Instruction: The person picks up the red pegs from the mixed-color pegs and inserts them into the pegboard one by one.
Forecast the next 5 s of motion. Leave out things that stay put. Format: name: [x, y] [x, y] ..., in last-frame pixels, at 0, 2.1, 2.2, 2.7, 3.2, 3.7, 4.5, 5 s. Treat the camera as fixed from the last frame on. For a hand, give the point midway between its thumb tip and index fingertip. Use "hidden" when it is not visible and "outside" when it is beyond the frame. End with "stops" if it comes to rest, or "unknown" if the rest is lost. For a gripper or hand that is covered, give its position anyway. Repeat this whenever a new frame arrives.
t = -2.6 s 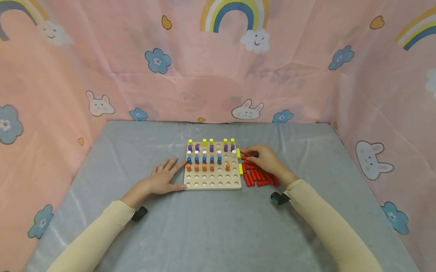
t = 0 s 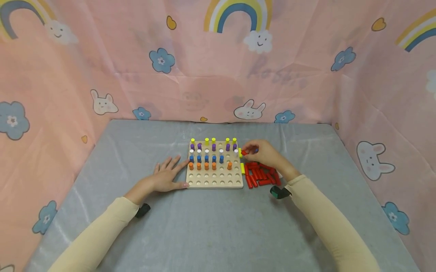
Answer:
red peg: [245, 153] [229, 161] [228, 162] [220, 164] [212, 166] [206, 168] [195, 171] [193, 170]
right hand: [249, 154] [234, 163] [233, 163] [225, 165] [216, 167] [211, 169] [201, 172] [197, 171]

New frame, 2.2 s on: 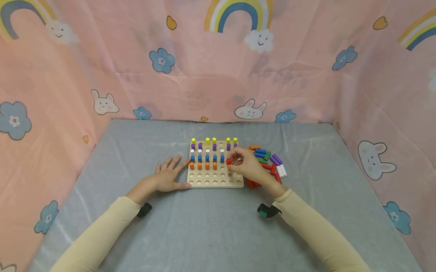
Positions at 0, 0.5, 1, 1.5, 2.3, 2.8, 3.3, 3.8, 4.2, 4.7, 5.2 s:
red peg: [229, 162] [221, 164] [212, 165] [207, 168] [196, 170] [194, 170] [192, 173] stops
right hand: [234, 163] [226, 165] [217, 167] [212, 169] [201, 171] [198, 171] [197, 172] [197, 172] [197, 173] [197, 172] [200, 169]

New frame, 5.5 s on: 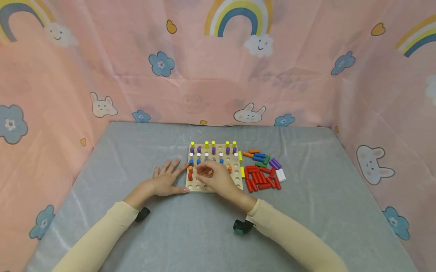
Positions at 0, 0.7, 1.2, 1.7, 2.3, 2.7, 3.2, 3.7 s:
right hand: [203, 172] [228, 163] [249, 157] [254, 162] [254, 166] stops

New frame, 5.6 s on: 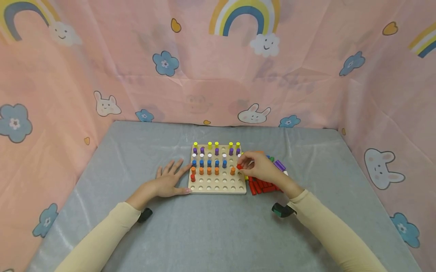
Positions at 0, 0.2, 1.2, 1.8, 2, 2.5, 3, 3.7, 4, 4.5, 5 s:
red peg: [240, 166] [238, 166] [228, 170] [219, 171] [217, 172] [211, 172] [208, 174] [203, 175] stops
right hand: [245, 169] [243, 169] [231, 173] [224, 173] [222, 174] [216, 174] [213, 174] [209, 176] stops

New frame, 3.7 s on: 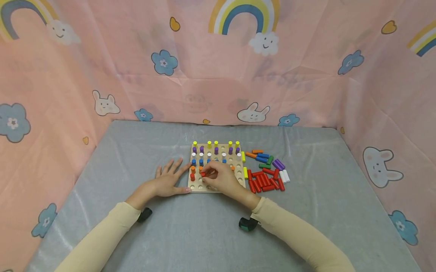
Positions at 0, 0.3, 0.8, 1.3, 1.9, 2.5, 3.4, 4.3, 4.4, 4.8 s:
right hand: [208, 175] [207, 175] [206, 175] [205, 176] [205, 177] [210, 171] [237, 165] [257, 172] stops

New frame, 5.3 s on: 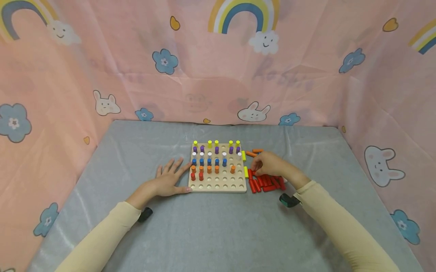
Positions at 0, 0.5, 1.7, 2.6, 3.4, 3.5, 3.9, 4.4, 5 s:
red peg: [256, 173] [256, 172] [250, 166] [243, 168] [236, 171] [235, 172] [228, 173] [221, 173] [214, 173]
right hand: [259, 173] [258, 173] [254, 166] [246, 168] [240, 172] [239, 173] [232, 174] [225, 173] [219, 174]

